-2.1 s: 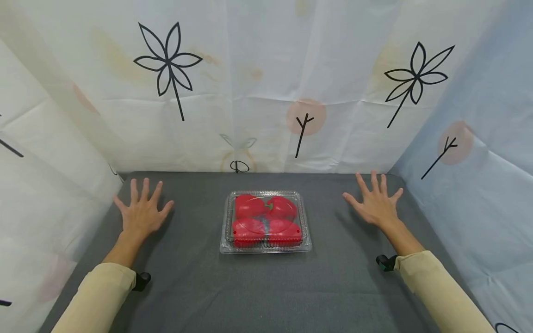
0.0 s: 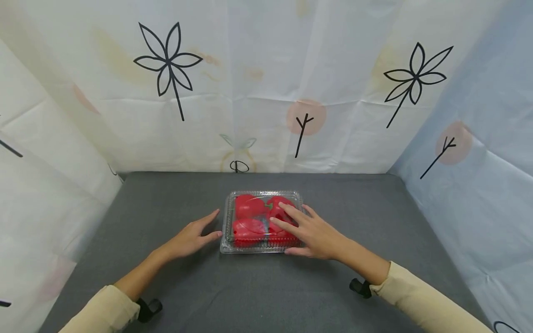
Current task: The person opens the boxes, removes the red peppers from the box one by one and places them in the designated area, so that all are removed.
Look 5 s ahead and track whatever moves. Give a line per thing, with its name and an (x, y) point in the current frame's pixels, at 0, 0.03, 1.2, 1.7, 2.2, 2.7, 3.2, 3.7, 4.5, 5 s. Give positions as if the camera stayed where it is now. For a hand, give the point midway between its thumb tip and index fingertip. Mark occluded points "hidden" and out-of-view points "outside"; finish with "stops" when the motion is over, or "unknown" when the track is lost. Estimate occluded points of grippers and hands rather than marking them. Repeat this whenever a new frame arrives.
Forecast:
left hand: (218, 223) (218, 223) (221, 228) (223, 232) (222, 233) (224, 234) stops
right hand: (278, 240) (278, 240) (259, 247) (253, 253) (248, 253) (244, 253) (240, 253) (241, 252) (241, 249) (245, 248)

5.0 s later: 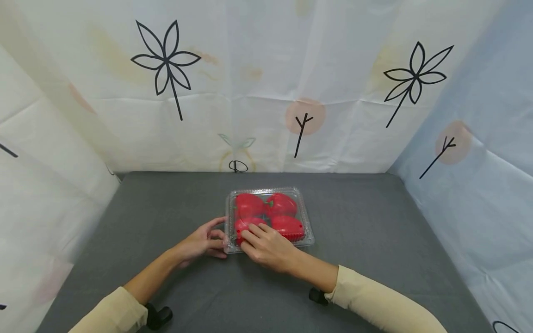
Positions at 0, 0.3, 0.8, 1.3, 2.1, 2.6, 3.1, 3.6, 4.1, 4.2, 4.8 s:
red bell pepper: (287, 228) (287, 228) (287, 228) (287, 228) (287, 228) (287, 228) (287, 228) (287, 228) (287, 228) (287, 228) (287, 239)
red bell pepper: (247, 228) (247, 228) (247, 228) (247, 228) (247, 228) (247, 228) (247, 228) (247, 228) (247, 228) (247, 228) (250, 239)
right hand: (244, 249) (245, 249) (269, 235) (288, 226) (293, 226) (293, 228) (294, 229) (294, 230) (297, 223) (298, 220) (308, 200)

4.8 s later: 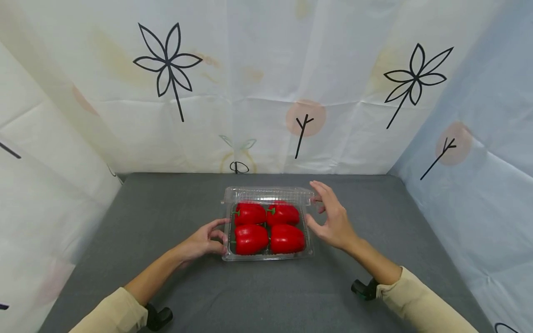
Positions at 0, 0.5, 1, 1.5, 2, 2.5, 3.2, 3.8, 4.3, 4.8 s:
red bell pepper: (287, 240) (288, 242) (289, 246) (291, 254) stops
red bell pepper: (283, 215) (283, 216) (284, 219) (286, 225) (287, 230) stops
red bell pepper: (251, 240) (252, 243) (252, 246) (253, 252) stops
red bell pepper: (250, 214) (250, 215) (251, 218) (253, 223) stops
left hand: (226, 235) (227, 237) (228, 239) (228, 243) stops
right hand: (309, 201) (311, 183) (306, 185) (303, 191) (299, 197) (300, 198) (293, 227) (286, 252) (284, 258) (285, 257)

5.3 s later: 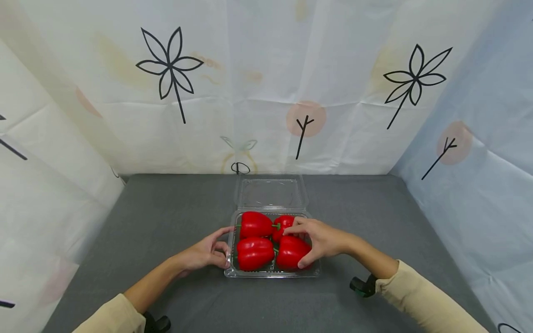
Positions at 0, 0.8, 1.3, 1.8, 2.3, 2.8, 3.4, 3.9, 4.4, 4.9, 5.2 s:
red bell pepper: (294, 253) (312, 218) (331, 197) (356, 194) stops
red bell pepper: (284, 227) (284, 227) (284, 227) (284, 227) (284, 227) (284, 227) (284, 227) (284, 237) (284, 238) (285, 238) (286, 234)
right hand: (289, 251) (312, 213) (336, 192) (360, 190) (363, 195) (338, 191) (293, 222) (282, 238) stops

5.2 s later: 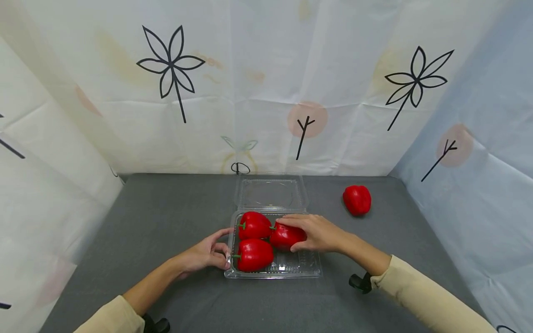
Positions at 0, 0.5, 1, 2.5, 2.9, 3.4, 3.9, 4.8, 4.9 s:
red bell pepper: (288, 235) (296, 220) (312, 206) (331, 204) stops
right hand: (284, 237) (292, 221) (311, 204) (329, 201) (326, 201) (294, 214) (268, 250) (254, 255) (254, 255)

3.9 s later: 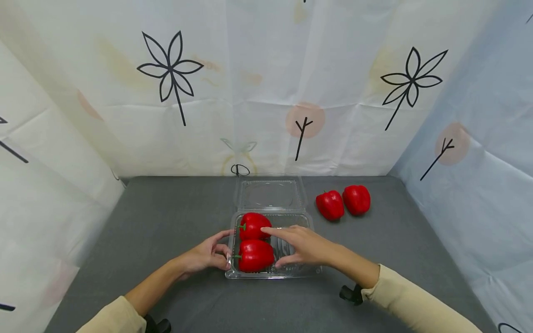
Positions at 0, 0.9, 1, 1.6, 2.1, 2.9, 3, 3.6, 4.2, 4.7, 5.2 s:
red bell pepper: (257, 256) (255, 256) (256, 256) (256, 256) (257, 256) (287, 244) (298, 239) (340, 233) (366, 229) (371, 228) (372, 228)
right hand: (268, 249) (253, 255) (254, 255) (253, 257) (253, 255) (285, 244) (297, 240) (342, 234) (368, 228) (374, 228) (377, 227)

